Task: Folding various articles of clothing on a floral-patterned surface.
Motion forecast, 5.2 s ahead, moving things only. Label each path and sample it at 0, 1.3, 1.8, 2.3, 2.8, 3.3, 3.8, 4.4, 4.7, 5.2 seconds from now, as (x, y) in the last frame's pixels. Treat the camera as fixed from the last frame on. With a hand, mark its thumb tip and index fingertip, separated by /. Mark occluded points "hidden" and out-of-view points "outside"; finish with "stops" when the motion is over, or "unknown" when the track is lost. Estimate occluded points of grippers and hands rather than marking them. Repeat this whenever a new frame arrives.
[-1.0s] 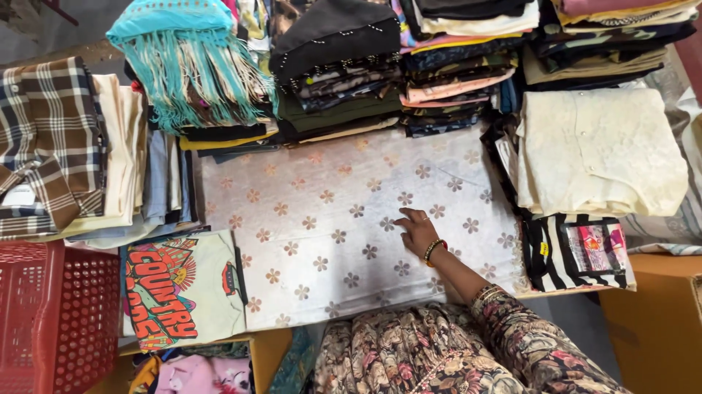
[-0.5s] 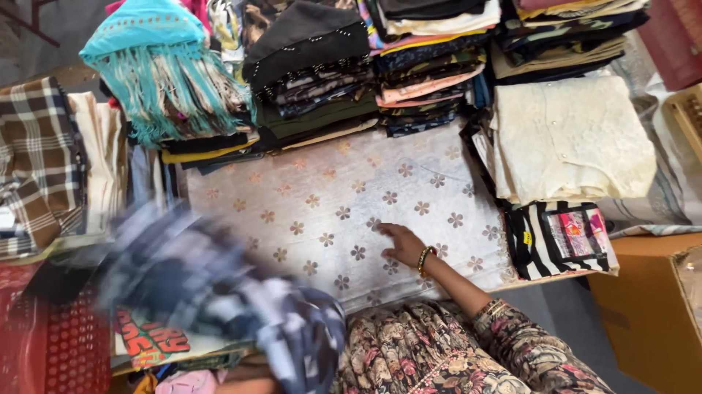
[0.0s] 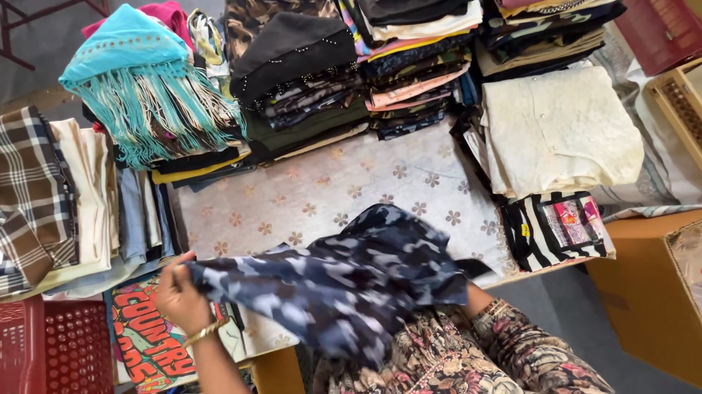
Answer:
blue camouflage garment: (346, 282) (332, 241) (341, 239) (351, 234) (345, 228) (346, 237) (356, 251) (341, 260) (340, 265) (351, 270)
left hand: (190, 268)/(193, 259) (347, 282)/(346, 252) (334, 268)/(349, 252) (322, 254)/(315, 240) (306, 232)/(313, 230) (291, 248)/(297, 244) (296, 250)/(298, 248) (271, 262)/(277, 248) (284, 271)/(279, 264) (312, 273)/(302, 233)
right hand: (387, 242)/(387, 228) (397, 211)/(400, 205) (417, 194)/(425, 188) (415, 179)/(422, 172) (380, 173)/(377, 165) (379, 185)/(382, 174) (385, 209)/(384, 201) (359, 317)/(353, 307) (358, 317)/(343, 320) (339, 257)/(329, 252)

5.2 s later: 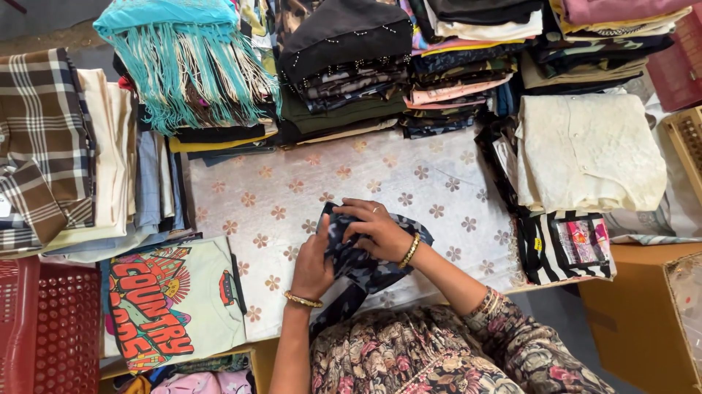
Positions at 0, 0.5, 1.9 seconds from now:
blue camouflage garment: (367, 257) (366, 254) (312, 224)
left hand: (324, 257)/(321, 214) (340, 254)/(327, 222) (154, 298)/(118, 315)
right hand: (357, 243)/(349, 237) (362, 259)/(353, 254) (447, 158)/(444, 144)

